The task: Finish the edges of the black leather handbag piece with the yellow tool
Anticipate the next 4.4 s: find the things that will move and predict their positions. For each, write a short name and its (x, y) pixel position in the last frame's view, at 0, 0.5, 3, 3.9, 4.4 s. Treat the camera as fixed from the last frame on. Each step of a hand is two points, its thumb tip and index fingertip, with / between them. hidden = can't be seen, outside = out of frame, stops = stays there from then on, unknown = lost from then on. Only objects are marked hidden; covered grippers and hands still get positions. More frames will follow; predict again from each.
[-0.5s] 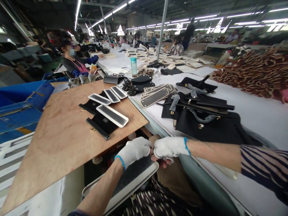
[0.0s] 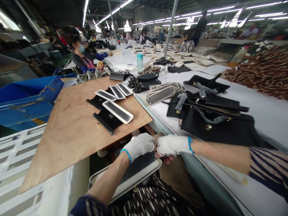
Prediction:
black leather handbag piece with white-edged base: (130, 170) (124, 176) (129, 172) (126, 175) (128, 173)
left hand: (152, 148)/(154, 150) (138, 164)/(139, 159) (113, 167)/(104, 175) (107, 171)/(112, 169) (109, 172)/(113, 167)
right hand: (158, 159)/(162, 160) (156, 156)/(156, 151) (134, 156)/(139, 160) unknown

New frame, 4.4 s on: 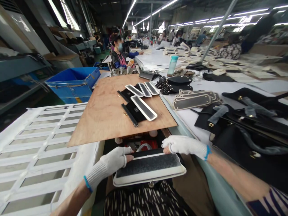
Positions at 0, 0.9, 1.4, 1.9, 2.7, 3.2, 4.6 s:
left hand: (133, 157)/(135, 154) (132, 159)/(135, 157) (116, 187)/(128, 186) (118, 180)/(127, 180) (118, 179)/(124, 184) (119, 176)/(122, 176) (139, 188)/(146, 178)
right hand: (166, 153)/(168, 155) (139, 157)/(138, 153) (153, 180)/(151, 188) (155, 177)/(150, 185) (150, 176)/(148, 184) (148, 176)/(144, 179) (164, 172)/(156, 167)

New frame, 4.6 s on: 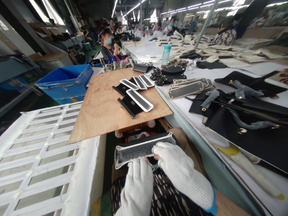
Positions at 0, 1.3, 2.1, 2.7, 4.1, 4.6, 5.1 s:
yellow tool with wrapped handle: (245, 165) (245, 165) (245, 165) (245, 165) (245, 165) (243, 163) (209, 173)
left hand: (140, 170)/(146, 161) (146, 167)/(150, 159) (147, 164)/(153, 159) (149, 162)/(157, 155) unknown
right hand: (161, 154)/(154, 150) (163, 171)/(153, 158) (170, 163)/(161, 157) (173, 157)/(168, 158) (139, 162)/(145, 159) (248, 165)/(239, 155) (208, 169)/(205, 175)

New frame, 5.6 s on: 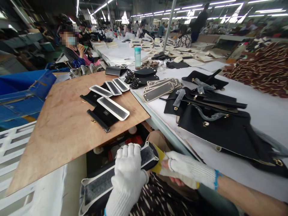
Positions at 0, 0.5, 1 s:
yellow tool with wrapped handle: (171, 168) (169, 168) (176, 172)
right hand: (158, 163)/(167, 176) (155, 161)/(163, 176) (166, 164)/(177, 181)

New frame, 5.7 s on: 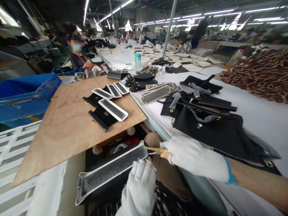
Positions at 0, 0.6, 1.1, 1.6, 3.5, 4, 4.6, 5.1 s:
yellow tool with wrapped handle: hidden (167, 152) (157, 151) (154, 137) (151, 146) (152, 142) (148, 144) (152, 143)
left hand: (145, 181)/(154, 166) (147, 178)/(154, 166) (146, 179)/(153, 165) (141, 171)/(146, 162) (147, 168)/(137, 147) (144, 172)/(142, 148) (146, 165)/(145, 149) (143, 165)/(143, 152)

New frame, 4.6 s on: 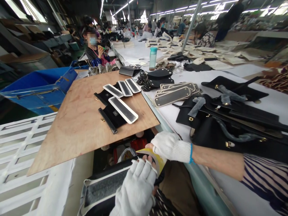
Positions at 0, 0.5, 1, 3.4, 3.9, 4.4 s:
black leather handbag piece with white-edged base: (117, 185) (117, 191) (118, 185) hidden (127, 183) (126, 183)
yellow tool with wrapped handle: (160, 157) (164, 158) (197, 189) hidden (131, 162) (105, 164)
left hand: (156, 184)/(155, 163) (152, 186)/(154, 169) (144, 197)/(157, 181) unknown
right hand: (147, 144)/(157, 147) (157, 152)/(161, 154) (184, 193)/(181, 189) unknown

